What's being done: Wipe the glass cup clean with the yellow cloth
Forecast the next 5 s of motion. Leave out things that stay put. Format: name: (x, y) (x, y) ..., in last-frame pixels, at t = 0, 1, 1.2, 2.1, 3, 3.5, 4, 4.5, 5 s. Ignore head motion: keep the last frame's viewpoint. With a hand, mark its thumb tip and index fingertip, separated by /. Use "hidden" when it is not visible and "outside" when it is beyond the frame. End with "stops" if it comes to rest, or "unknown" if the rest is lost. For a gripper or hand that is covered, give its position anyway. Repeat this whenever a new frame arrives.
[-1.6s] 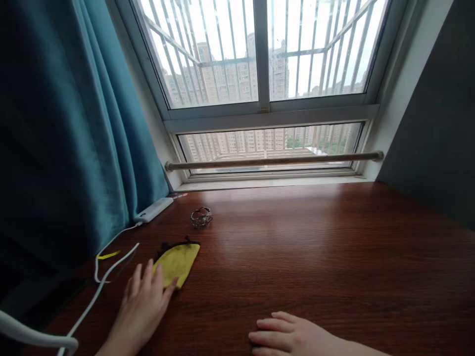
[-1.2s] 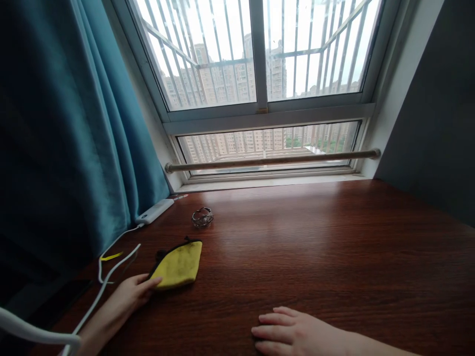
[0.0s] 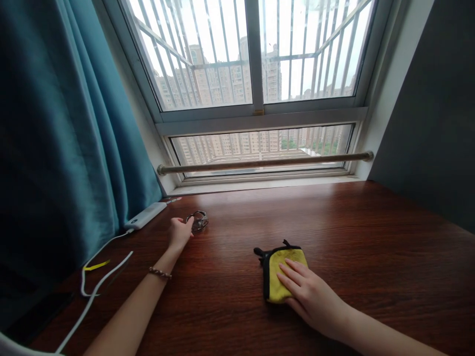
yellow cloth with black trim: (282, 273) (307, 250) (302, 250) (302, 270) (302, 277) stops
faceted glass cup: (197, 221) (269, 245) (283, 247) (289, 258) (285, 259) (283, 263) (285, 264) (280, 258) (284, 262)
left hand: (194, 217)/(193, 220) (271, 254)/(264, 248) (285, 254)/(276, 249) (298, 287)/(281, 241) (294, 287)/(282, 237) (285, 273)/(288, 253) (281, 264)/(292, 253) (291, 278)/(282, 242) (289, 275)/(283, 238)
right hand: (288, 300)/(276, 277) (320, 229)/(313, 229) (320, 231)/(300, 236) (300, 250)/(296, 254) (298, 253)/(303, 271) (299, 258)/(297, 271) (296, 261)/(296, 266) (299, 256)/(297, 267) (296, 255)/(298, 269)

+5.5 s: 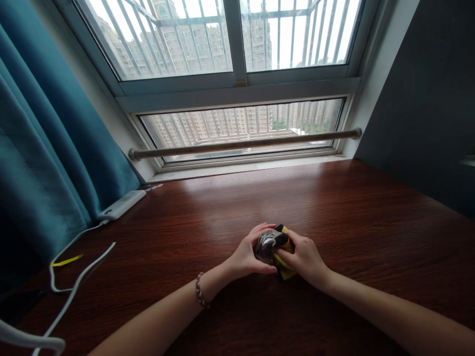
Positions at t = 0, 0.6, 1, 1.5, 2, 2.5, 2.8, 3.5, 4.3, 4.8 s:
yellow cloth with black trim: (284, 254) (284, 255) (285, 257) (285, 254) (282, 253) (278, 251) (279, 249) (279, 245) (282, 243) (281, 250)
faceted glass cup: (267, 245) (266, 241) (269, 244) (270, 248) (264, 233) (260, 244) (263, 244) (254, 232) (260, 227) (277, 251)
left hand: (275, 275)/(278, 232) (276, 264)/(267, 225) (275, 264)/(271, 227) (275, 275)/(274, 231) (273, 254)/(259, 224) (275, 268)/(262, 229) (273, 258)/(259, 227) (259, 241)/(253, 222) (255, 229)/(260, 237) (276, 276)/(271, 266)
right hand: (277, 248)/(279, 241) (278, 238)/(278, 238) (281, 235)/(279, 239) (278, 245)/(280, 240) unknown

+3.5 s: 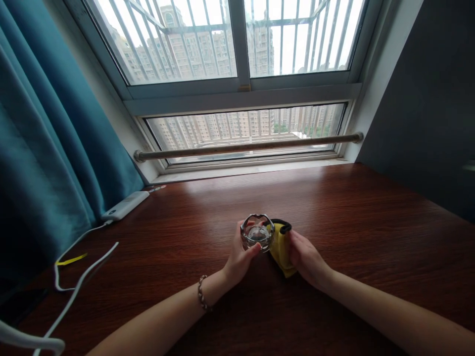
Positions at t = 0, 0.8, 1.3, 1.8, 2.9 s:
yellow cloth with black trim: (281, 247) (285, 246) (284, 252) hidden (286, 260)
faceted glass cup: (257, 233) (263, 229) (279, 253) (285, 249) (266, 237)
left hand: (262, 243)/(255, 224) (258, 231)/(262, 239) (278, 278)/(274, 268) (275, 269)/(284, 253) (255, 228)/(265, 242)
right hand: (289, 232)/(279, 232) (296, 230)/(290, 226) (287, 241)/(276, 227) unknown

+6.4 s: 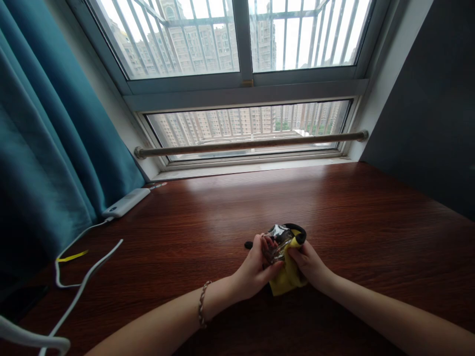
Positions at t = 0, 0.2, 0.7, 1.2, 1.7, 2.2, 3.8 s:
yellow cloth with black trim: (288, 265) (289, 263) (285, 266) (286, 263) (294, 259) (299, 257) (324, 227)
faceted glass cup: (276, 243) (277, 242) (275, 242) (281, 238) (278, 256) (280, 260) (259, 231)
left hand: (280, 265)/(273, 247) (282, 261)/(273, 246) (267, 248)/(273, 232) (269, 238)/(280, 236) (283, 291)/(278, 240) (280, 296)/(277, 242) (270, 244)/(252, 222)
right hand: (285, 246)/(281, 242) (289, 239)/(281, 245) (285, 254)/(287, 233) (288, 249)/(295, 226) (282, 260)/(291, 226) (286, 252)/(282, 237) (357, 194)/(355, 197)

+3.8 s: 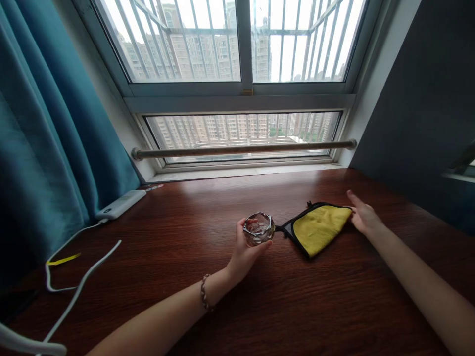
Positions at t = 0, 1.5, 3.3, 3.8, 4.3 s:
yellow cloth with black trim: (318, 227) (305, 234) hidden hidden (437, 245)
faceted glass cup: (259, 229) (258, 230) (263, 233) (264, 233) (267, 238)
left hand: (269, 241)/(252, 221) (268, 239)/(251, 222) (275, 249)/(259, 222) (275, 249)/(259, 222) (278, 257)/(261, 223)
right hand: (347, 197)/(345, 200) (304, 231)/(306, 232) unknown

